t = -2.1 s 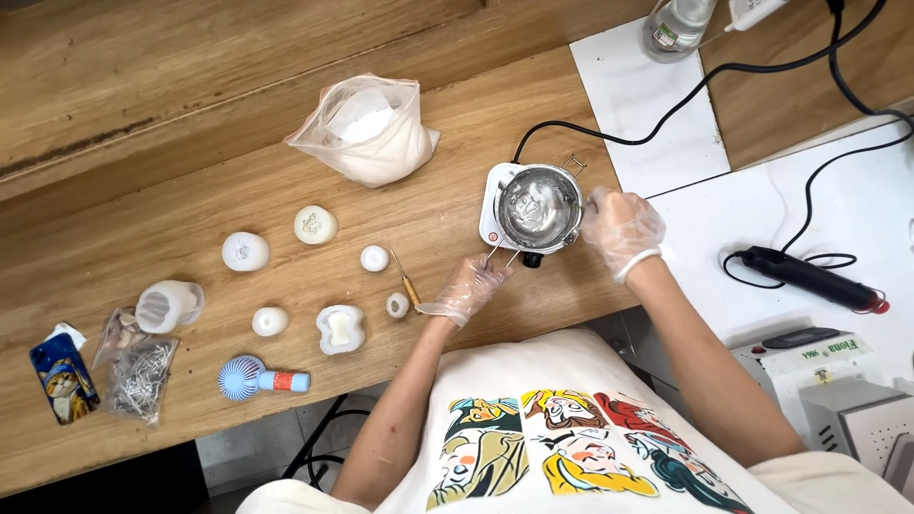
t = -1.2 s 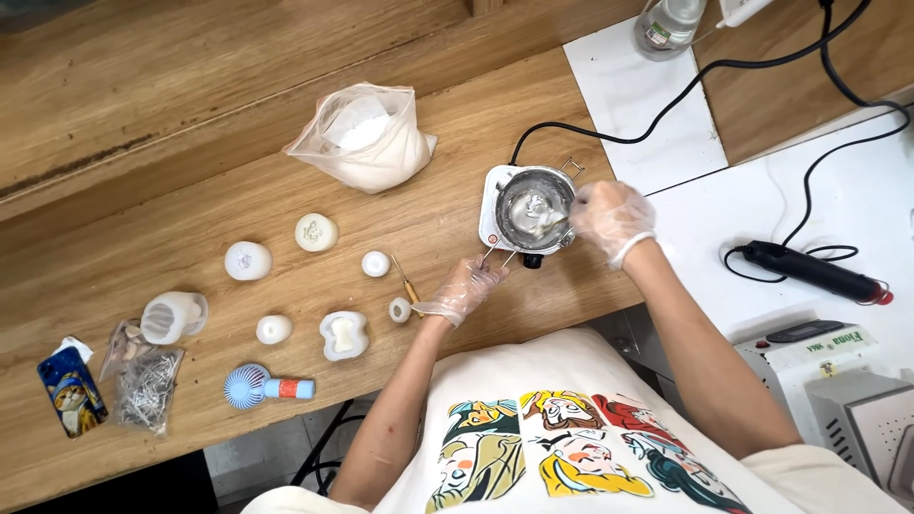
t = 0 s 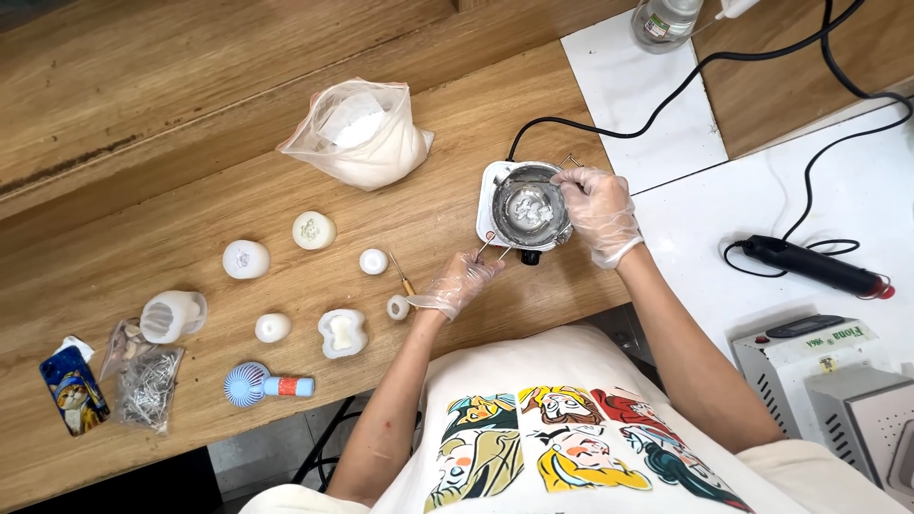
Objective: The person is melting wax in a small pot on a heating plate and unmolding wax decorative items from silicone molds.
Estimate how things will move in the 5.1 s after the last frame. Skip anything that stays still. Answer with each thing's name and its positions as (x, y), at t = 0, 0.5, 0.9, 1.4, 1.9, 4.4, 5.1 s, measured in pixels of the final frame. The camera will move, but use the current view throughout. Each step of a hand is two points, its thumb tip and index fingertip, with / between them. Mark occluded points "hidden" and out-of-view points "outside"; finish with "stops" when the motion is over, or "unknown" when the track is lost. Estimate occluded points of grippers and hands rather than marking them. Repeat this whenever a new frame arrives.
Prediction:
small steel melting pot with wire handle: (531, 206) (532, 204) (533, 204) (534, 205) (529, 202) (448, 228) hidden
long gold stirring spoon: (534, 181) (532, 194) (538, 190) (537, 180) (520, 197) hidden hidden
smartphone in blue cat-print case: (74, 391) (74, 391) (74, 391) (74, 391) (74, 391) (35, 420) outside
left hand: (504, 266)/(482, 280) (505, 264)/(481, 278) (505, 265)/(483, 279) (505, 264)/(480, 278) (504, 263)/(482, 277) (124, 385)/(76, 396) outside/(12, 395)
right hand: (565, 185)/(557, 181) (560, 196)/(550, 193) (557, 192)/(546, 190) (568, 185)/(555, 182) (549, 199)/(539, 199) (427, 254)/(425, 237) (297, 306)/(295, 297)

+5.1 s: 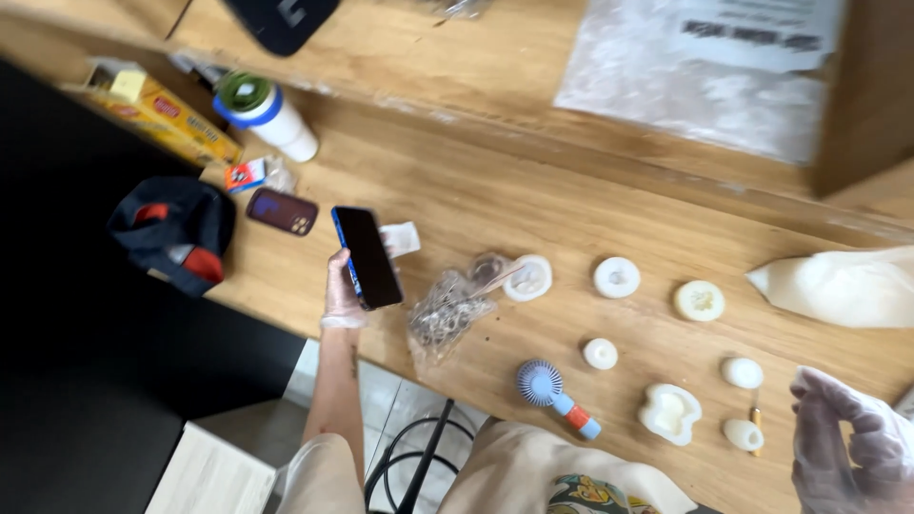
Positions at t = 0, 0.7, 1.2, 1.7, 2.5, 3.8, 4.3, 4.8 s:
smartphone in blue cat-print case: (367, 257) (361, 278) (371, 276) (379, 270) (371, 289) (568, 360) stops
left hand: (356, 252)/(365, 233) (332, 266)/(393, 226) (347, 265)/(404, 225) (363, 256)/(407, 223) (358, 273)/(401, 229) (529, 331)/(561, 265) stops
right hand: (813, 402)/(805, 388) (784, 388)/(773, 386) (778, 398)/(769, 388) (775, 394)/(766, 381) (761, 391)/(755, 377) (607, 409)/(646, 345) (612, 405)/(651, 343) (611, 406)/(653, 343)

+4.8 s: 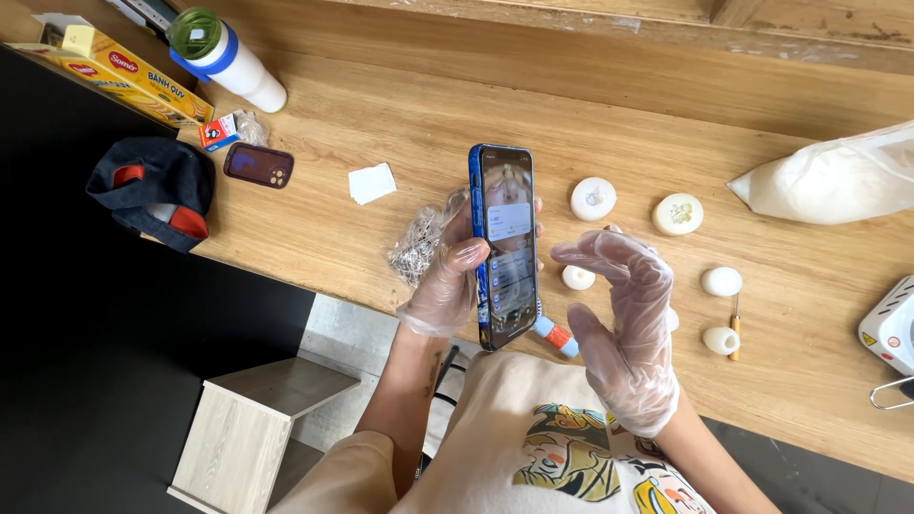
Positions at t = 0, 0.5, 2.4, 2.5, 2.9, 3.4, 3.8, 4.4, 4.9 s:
right hand: (576, 320)/(604, 245) (573, 322)/(599, 251) (821, 357)/(863, 334) (901, 396)/outside outside outside outside outside outside

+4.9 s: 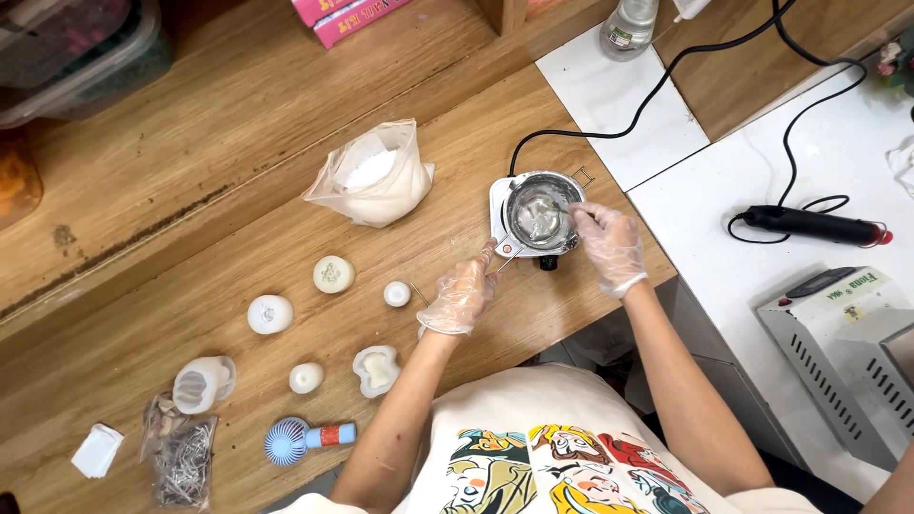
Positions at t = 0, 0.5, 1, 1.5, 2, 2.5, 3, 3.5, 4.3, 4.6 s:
long gold stirring spoon: (558, 210) (557, 222) (553, 232) (580, 214) (584, 212) (582, 212) (589, 209) (592, 207) (592, 196) (590, 192)
left hand: (497, 278)/(492, 241) (494, 277)/(488, 241) (496, 277)/(490, 243) (501, 282)/(499, 245) (504, 278)/(500, 246) (510, 277)/(507, 246) (509, 276)/(507, 244) (512, 274)/(511, 245) stops
right hand: (579, 213)/(573, 211) (577, 217)/(570, 220) (580, 218)/(574, 222) (603, 217)/(599, 217) (606, 219)/(602, 217) (605, 212)/(604, 216) (616, 209)/(610, 212) (625, 193)/(616, 196) (627, 180)/(617, 185) (624, 175)/(613, 179)

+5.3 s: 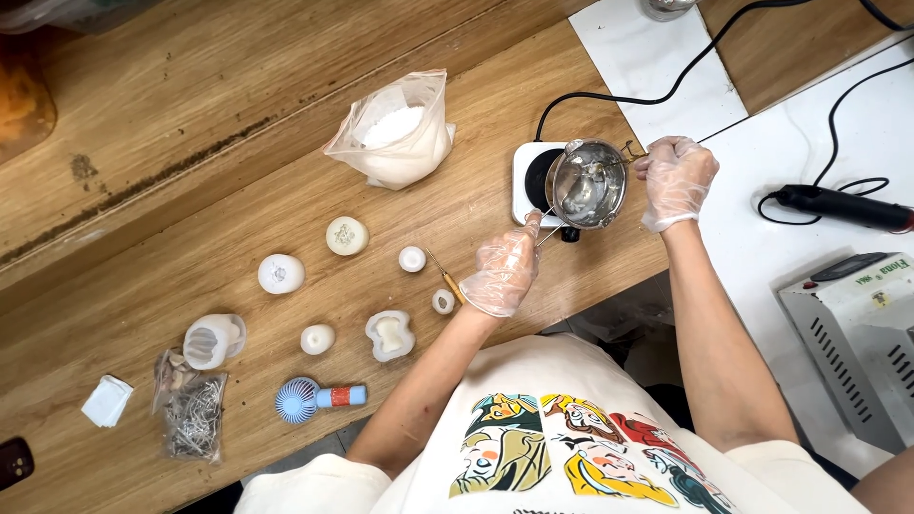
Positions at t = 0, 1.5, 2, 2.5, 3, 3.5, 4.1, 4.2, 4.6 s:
small steel melting pot with wire handle: (586, 184) (584, 186) (584, 191) (582, 186) (613, 193) stops
long gold stirring spoon: (623, 161) (626, 186) (624, 193) (608, 201) (608, 201) (608, 201) (608, 201) (608, 201) (625, 189)
left hand: (534, 245)/(535, 216) (531, 249)/(533, 217) (529, 250)/(533, 220) (529, 257)/(521, 220) (529, 260)/(496, 227) (491, 293)/(465, 276) (489, 330)/(476, 326) (495, 329)/(482, 325) (524, 313)/(513, 306)
right hand: (661, 143)/(648, 147) (657, 179)/(647, 180) (656, 196)/(648, 195) (607, 220)/(640, 183) (575, 240)/(564, 242) (573, 224)/(575, 229) (571, 214)/(579, 217) (578, 217)/(590, 215) (626, 183)/(637, 161)

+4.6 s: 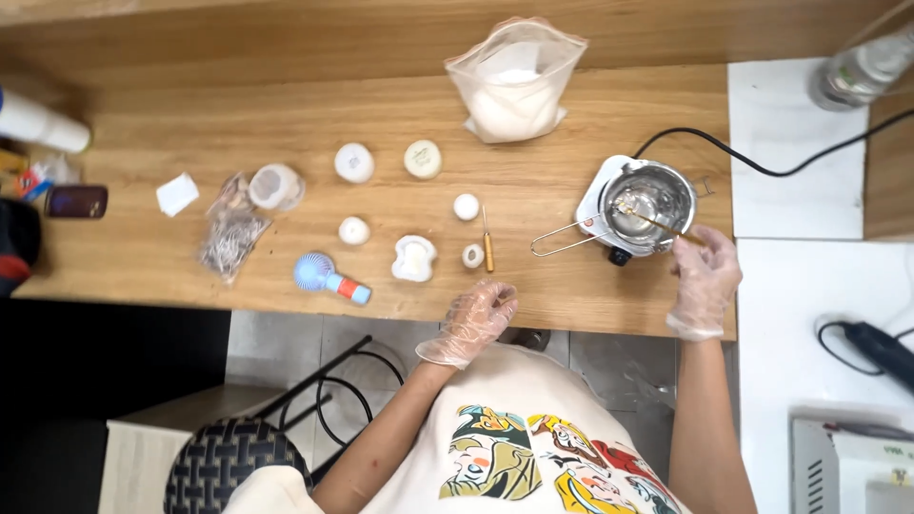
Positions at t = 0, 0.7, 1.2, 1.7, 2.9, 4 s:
small steel melting pot with wire handle: (647, 206) (647, 206) (647, 206) (647, 206) (647, 206) (628, 208)
long gold stirring spoon: (663, 226) (689, 243) (659, 245) (668, 244) (674, 232) (652, 202)
left hand: (514, 305)/(508, 294) (496, 291)/(494, 282) (490, 274)/(488, 268) (486, 273)/(483, 268) (499, 280)/(495, 269) (590, 251)/(572, 276)
right hand: (677, 241)/(701, 227) (710, 238)/(702, 233) (707, 249)/(698, 244) (710, 245)/(700, 244) (707, 243)/(693, 243) (705, 217)/(694, 214)

